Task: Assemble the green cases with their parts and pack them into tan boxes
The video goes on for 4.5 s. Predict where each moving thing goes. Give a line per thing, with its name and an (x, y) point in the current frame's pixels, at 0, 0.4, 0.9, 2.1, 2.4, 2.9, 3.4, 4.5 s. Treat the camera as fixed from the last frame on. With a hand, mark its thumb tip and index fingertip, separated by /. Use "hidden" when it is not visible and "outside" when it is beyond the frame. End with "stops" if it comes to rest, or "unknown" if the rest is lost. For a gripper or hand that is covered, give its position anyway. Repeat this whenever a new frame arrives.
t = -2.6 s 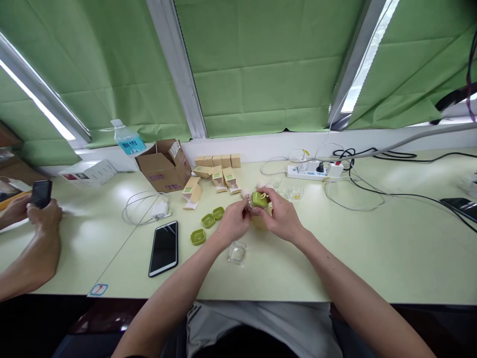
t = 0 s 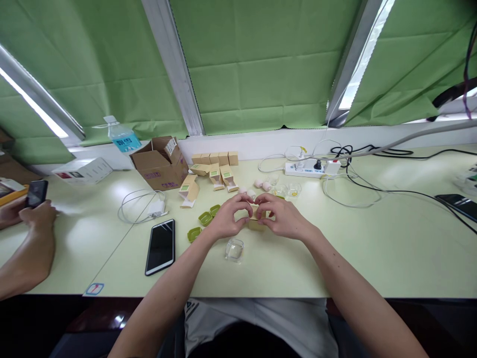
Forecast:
small tan box: (256, 220) (257, 219) (255, 211) (235, 163) stops
small tan box with green label: (227, 176) (227, 176) (227, 176) hidden hidden (230, 177) (241, 187) (266, 188)
left hand: (248, 218)/(252, 218) (254, 222)/(253, 219) (251, 217)/(249, 214) (233, 167)/(234, 161) (232, 168)/(236, 162) (232, 181)/(236, 177) (243, 192)/(248, 196) (241, 214)/(258, 212)
right hand: (262, 219)/(259, 222) (258, 224)/(258, 220) (258, 218)/(256, 204) (255, 212)/(250, 203) (269, 208)/(265, 210) (264, 207)/(265, 210) (262, 191)/(263, 183) (269, 188)/(271, 184)

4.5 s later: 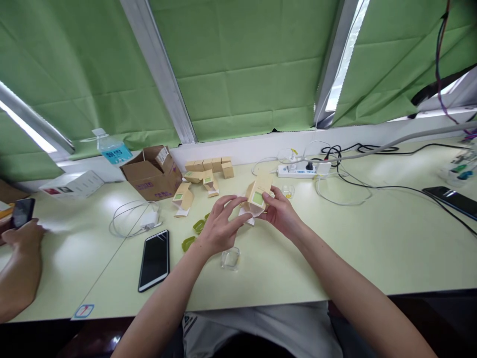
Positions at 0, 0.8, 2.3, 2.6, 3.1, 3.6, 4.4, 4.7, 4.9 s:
small tan box with green label: (258, 193) (255, 195) (249, 202) (250, 197) (239, 208) (243, 215) (237, 218) stops
left hand: (235, 221)/(252, 217) (242, 216)/(249, 215) (239, 212)/(240, 204) (239, 211)/(236, 198) (239, 216)/(236, 199) (246, 228)/(237, 217) (230, 206)/(225, 207) (206, 206)/(204, 200) (214, 225)/(210, 213)
right hand: (261, 192)/(263, 188) (257, 196)/(261, 188) (248, 205)/(251, 195) (248, 207)/(254, 192) (258, 212)/(254, 190) (274, 197)/(270, 191) (266, 207)/(263, 206) (267, 198)/(264, 199) (269, 190)/(269, 190)

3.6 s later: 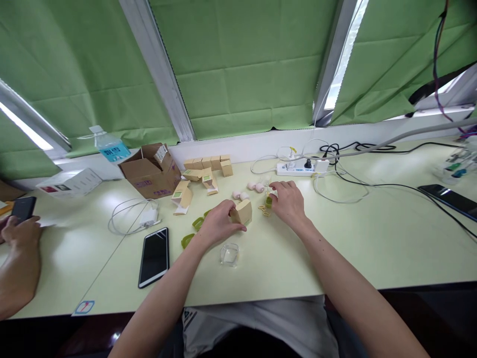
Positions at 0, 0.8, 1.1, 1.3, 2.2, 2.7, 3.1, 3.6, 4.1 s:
green square case lid: (206, 215) (206, 215) (206, 215) (210, 215) (240, 209) (239, 213) (247, 214) stops
small gold loop: hidden hidden hidden (267, 191) (245, 209) (252, 207) (245, 213) hidden hidden
left hand: (244, 226)/(235, 214) (229, 203)/(224, 205) (205, 204)/(203, 198) (213, 223)/(209, 211) (246, 222)/(248, 197) (240, 226)/(241, 203) (241, 223)/(250, 204) (244, 224)/(252, 205) (241, 224)/(252, 209)
right hand: (273, 194)/(269, 189) (264, 205)/(262, 204) (265, 195)/(262, 196) (268, 188)/(268, 188) (255, 212)/(242, 213) (255, 209)/(248, 209) (255, 212)/(243, 212) (257, 210)/(246, 218) (249, 217)/(244, 217)

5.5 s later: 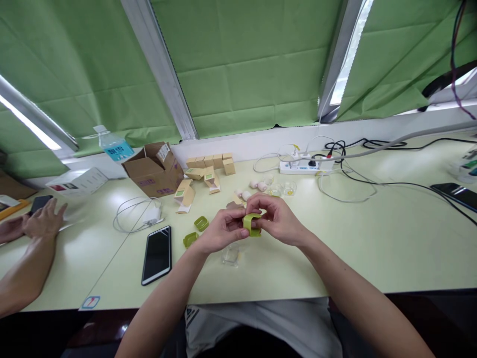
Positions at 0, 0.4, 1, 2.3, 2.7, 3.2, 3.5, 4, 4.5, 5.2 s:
green square case lid: (252, 225) (251, 224) (213, 188) (236, 203) (240, 205) (243, 204) (243, 203) (238, 203) (226, 196) (213, 192)
clear plastic case shell: (231, 256) (231, 256) (231, 256) (231, 256) (231, 256) (231, 256) (231, 256) (231, 256) (231, 256) (235, 235)
pinkish-white round insert: (246, 196) (246, 196) (246, 196) (249, 202) (250, 204) (251, 202) (250, 200) (246, 199) (235, 195) (221, 188)
small gold loop: hidden (242, 221) hidden (227, 203) (232, 205) (234, 208) (234, 207) (230, 205) (220, 199) (222, 201)
left hand: (252, 234)/(260, 215) (251, 234)/(259, 216) (213, 193)/(214, 181) (235, 209)/(238, 191) (240, 211)/(243, 196) (246, 213)/(244, 196) (245, 213)/(242, 195) (243, 209)/(237, 193) (231, 202)/(227, 187) (213, 195)/(215, 182)
right hand: (252, 224)/(249, 217) (250, 223)/(248, 218) (263, 190)/(260, 186) (245, 212)/(246, 199) (244, 209)/(247, 204) (244, 205)/(247, 199) (243, 203)/(245, 198) (241, 203)/(242, 196) (265, 179)/(261, 178) (237, 249)/(234, 227)

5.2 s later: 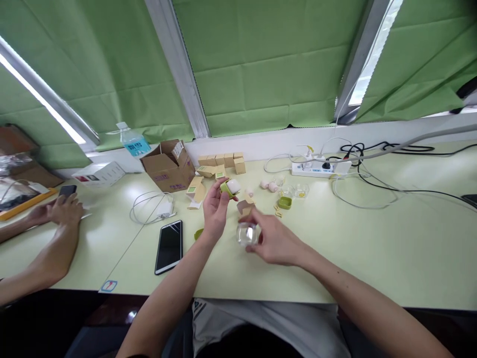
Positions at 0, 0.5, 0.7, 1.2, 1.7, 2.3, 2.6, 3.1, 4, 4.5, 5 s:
small tan box with green label: (246, 210) (246, 210) (246, 210) (246, 210) (246, 210) (246, 210) (245, 213) (249, 227) (252, 229) (251, 228) (249, 221)
green square case lid: (226, 190) (243, 197) (245, 198) (250, 201) (258, 194) (280, 187) (268, 193) (254, 206) (254, 213) (254, 221) hidden
clear plastic case shell: (247, 234) (264, 199) (261, 200) (259, 204) (261, 200) (274, 191) (264, 197) (250, 213) hidden hidden hidden
pinkish-white round insert: (233, 186) (252, 197) (254, 198) (259, 202) hidden hidden hidden hidden hidden hidden hidden
small gold loop: (234, 199) (235, 200) (237, 200) (244, 195) (250, 191) (284, 181) (270, 186) (256, 200) hidden hidden hidden
left hand: (226, 193)/(228, 180) (244, 202)/(245, 186) (245, 204)/(247, 187) (248, 207)/(251, 189) (246, 212)/(246, 194) (229, 207)/(235, 188) (241, 208)/(245, 192) (248, 217)/(246, 216) (244, 214)/(254, 202) (244, 215)/(253, 202) (247, 211)/(242, 202)
right hand: (247, 248)/(245, 226) (259, 206)/(258, 190) (256, 208)/(255, 190) (251, 211)/(254, 193) (254, 206)/(262, 189) (267, 195)/(275, 181) (258, 204)/(263, 188) (248, 218)/(251, 203) (256, 221)/(250, 206) (260, 226)/(253, 218) (257, 212)/(256, 197)

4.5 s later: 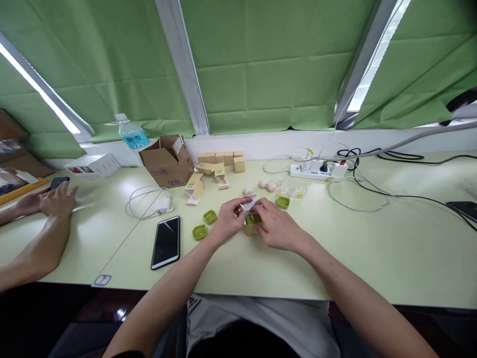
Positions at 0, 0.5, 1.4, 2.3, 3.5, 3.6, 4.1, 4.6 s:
small tan box with green label: (252, 225) (250, 218) (250, 218) (234, 176) (231, 163) stops
small tan box with green label: (221, 174) (221, 174) (221, 174) (221, 174) (221, 174) (221, 174) (238, 181) (262, 191)
left hand: (244, 212)/(252, 200) (246, 209)/(242, 199) (244, 214)/(245, 215) (236, 182)/(236, 169) (224, 174)/(226, 162) (222, 178)/(227, 167) (225, 185)/(242, 180) (249, 208)/(261, 193)
right hand: (259, 224)/(253, 216) (256, 210)/(256, 196) (257, 215)/(254, 215) (284, 189)/(277, 187) (273, 196)/(265, 191) (272, 196)/(265, 192) (267, 193)/(267, 183) (271, 189)/(270, 183)

